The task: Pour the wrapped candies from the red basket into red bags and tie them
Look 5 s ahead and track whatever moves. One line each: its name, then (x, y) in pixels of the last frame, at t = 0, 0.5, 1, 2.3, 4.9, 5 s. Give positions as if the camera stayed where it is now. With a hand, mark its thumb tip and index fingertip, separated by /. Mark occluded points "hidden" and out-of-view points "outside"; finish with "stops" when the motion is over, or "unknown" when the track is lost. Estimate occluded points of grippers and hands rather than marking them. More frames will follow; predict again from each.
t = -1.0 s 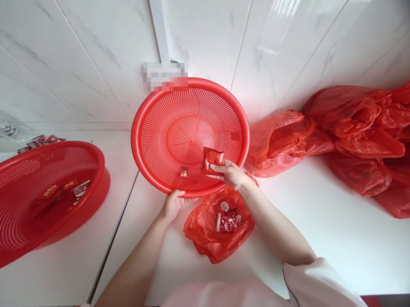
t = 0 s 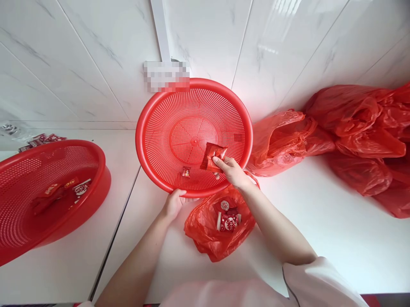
red perforated plastic basket: (194, 137) (196, 139) (203, 138) (180, 135) (33, 204) (46, 195)
red and yellow snack packet: (214, 158) (224, 183) (229, 207) stops
left hand: (187, 190)/(194, 186) (188, 191)/(196, 189) (192, 194)/(200, 190) (182, 186)/(189, 183) (175, 195)/(170, 182) (177, 194)/(172, 180)
right hand: (214, 158)/(212, 168) (232, 193)/(227, 185) (203, 177)/(199, 167) (219, 196)/(214, 195) (105, 206)/(115, 188) (102, 203)/(113, 184)

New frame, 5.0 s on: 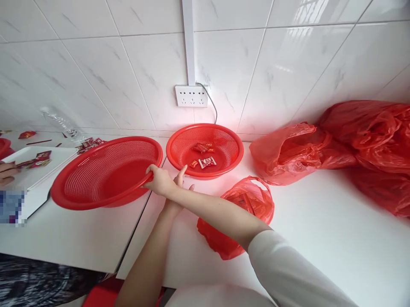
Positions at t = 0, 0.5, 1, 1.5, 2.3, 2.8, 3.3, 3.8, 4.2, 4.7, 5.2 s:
red plastic bag: (234, 218) (234, 218) (236, 212) (255, 182) (226, 200) (215, 188) (220, 179) (223, 183) (231, 169) (242, 172) (224, 190)
left hand: (194, 188)/(190, 176) (192, 201)/(190, 207) (201, 213)/(202, 216) (171, 144)/(184, 151) (233, 185)/(237, 181) (219, 157)/(227, 167) (216, 169)/(225, 172) (218, 172)/(229, 169) (197, 158)/(193, 168) (190, 161)/(180, 170) (202, 164)/(198, 165)
right hand: (137, 187)/(145, 174) (212, 185)/(203, 179) (266, 178)/(263, 171) (313, 141)/(322, 129) (224, 185)/(212, 185) (236, 175)/(235, 165) (235, 161)/(225, 151) (239, 158)/(241, 160) (279, 145)/(269, 143) (297, 144)/(291, 156) (225, 205)/(223, 180)

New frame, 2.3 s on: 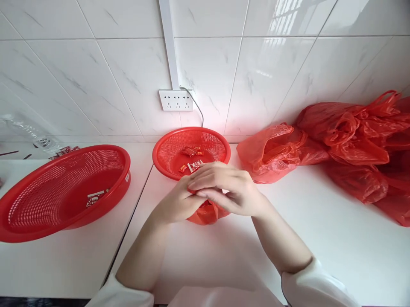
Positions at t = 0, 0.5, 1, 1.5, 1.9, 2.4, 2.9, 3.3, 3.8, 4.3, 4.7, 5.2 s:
red plastic bag: (208, 210) (198, 197) (202, 186) (206, 191) (212, 177) (223, 179) (212, 196) (246, 203) (356, 185) stops
red plastic bag of spare bags: (269, 153) (269, 153) (269, 153) (269, 153) (269, 153) (269, 153) (269, 153) (269, 153) (269, 153) (254, 172) (249, 181) (241, 178)
left hand: (218, 191)/(222, 187) (203, 163)/(213, 172) (202, 175)/(211, 178) (204, 178)/(215, 174) (182, 165)/(178, 176) (176, 169)/(165, 179) (188, 170)/(185, 172) (190, 170)/(188, 173) (190, 172)/(188, 175) (238, 183)/(239, 168) (253, 201)/(249, 181) (246, 197)/(246, 181)
right hand: (207, 193)/(194, 194) (222, 180)/(220, 170) (220, 166)/(210, 157) (224, 163)/(226, 164) (259, 148)/(251, 146) (276, 146)/(272, 158) (216, 211)/(212, 185) (267, 206)/(261, 208) (318, 154)/(313, 149) (249, 152)/(243, 155) (255, 178)/(259, 173) (277, 170)/(275, 171)

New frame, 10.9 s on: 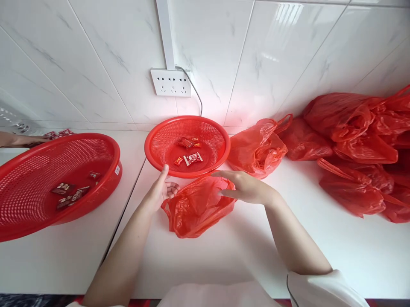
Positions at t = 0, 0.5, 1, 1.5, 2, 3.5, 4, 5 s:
red perforated plastic basket: (187, 147) (186, 142) (199, 140) (186, 137) (190, 138) (191, 136) (191, 136) (196, 135)
red and white candy packet: (193, 159) (193, 159) (196, 178) (206, 179) (214, 200) stops
small orange-red candy: (179, 160) (179, 160) (179, 160) (179, 160) (179, 160) (196, 176) (212, 210) (212, 210)
red candy with gold lettering: (195, 140) (195, 140) (195, 140) (195, 140) (195, 140) (195, 140) (195, 140) (205, 169)
left hand: (172, 169)/(177, 178) (181, 185)/(187, 183) (185, 189)/(190, 184) (181, 185)/(186, 180) (185, 185)/(190, 181) (185, 186)/(192, 178) (185, 185)/(191, 181) (185, 187)/(189, 183)
right hand: (222, 192)/(210, 174) (212, 176)/(206, 169) (196, 193)/(195, 177) (207, 181)/(203, 171) (205, 173)/(204, 172) (200, 178)/(192, 172) (208, 176)/(205, 179) (212, 173)/(203, 170)

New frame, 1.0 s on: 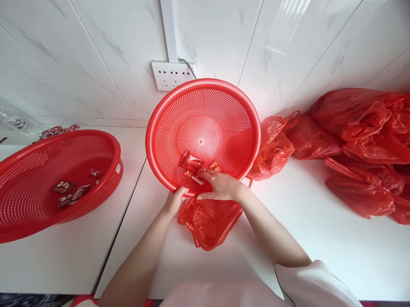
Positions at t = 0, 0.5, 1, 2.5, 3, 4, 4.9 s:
red perforated plastic basket: (203, 138) (190, 136) (194, 137) (195, 134) (196, 134) (201, 134) (200, 136)
red and white candy packet: (200, 177) (211, 180) (220, 202) stops
small orange-red candy: (188, 173) (188, 173) (188, 173) (201, 177) (218, 213) stops
red candy with gold lettering: (214, 167) (214, 167) (214, 167) (214, 167) (214, 167) (210, 169) (206, 210)
right hand: (200, 194)/(199, 176) (212, 182)/(207, 171) (210, 174)/(208, 172) (204, 178)/(196, 172) (213, 177)/(210, 180) (216, 173)/(207, 170) (207, 181)/(202, 178)

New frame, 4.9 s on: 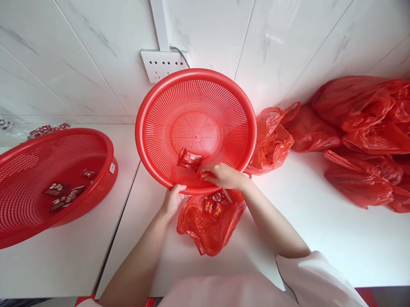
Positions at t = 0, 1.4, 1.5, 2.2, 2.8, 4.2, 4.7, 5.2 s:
red perforated plastic basket: (50, 184) (50, 184) (50, 184) (50, 184) (50, 184) (50, 184) (50, 184) (20, 186)
red perforated plastic basket: (195, 131) (203, 138) (207, 138) (200, 132) (202, 133) (189, 133) (189, 84) (237, 43)
red and yellow snack packet: (190, 159) (197, 164) (198, 166) (204, 157) (206, 156) (215, 229) stops
left hand: (186, 185)/(191, 180) (192, 189)/(200, 181) (195, 191)/(201, 181) (188, 187)/(194, 179) (189, 187)/(194, 179) (184, 183)/(188, 184) (168, 180)/(155, 163) (135, 177)/(108, 178)
right hand: (205, 178)/(199, 176) (197, 176)/(200, 156) (195, 178)/(201, 159) (204, 161)/(201, 156) (203, 161)/(201, 157) (218, 177)/(213, 172) (230, 157)/(241, 144) (262, 141)/(279, 126)

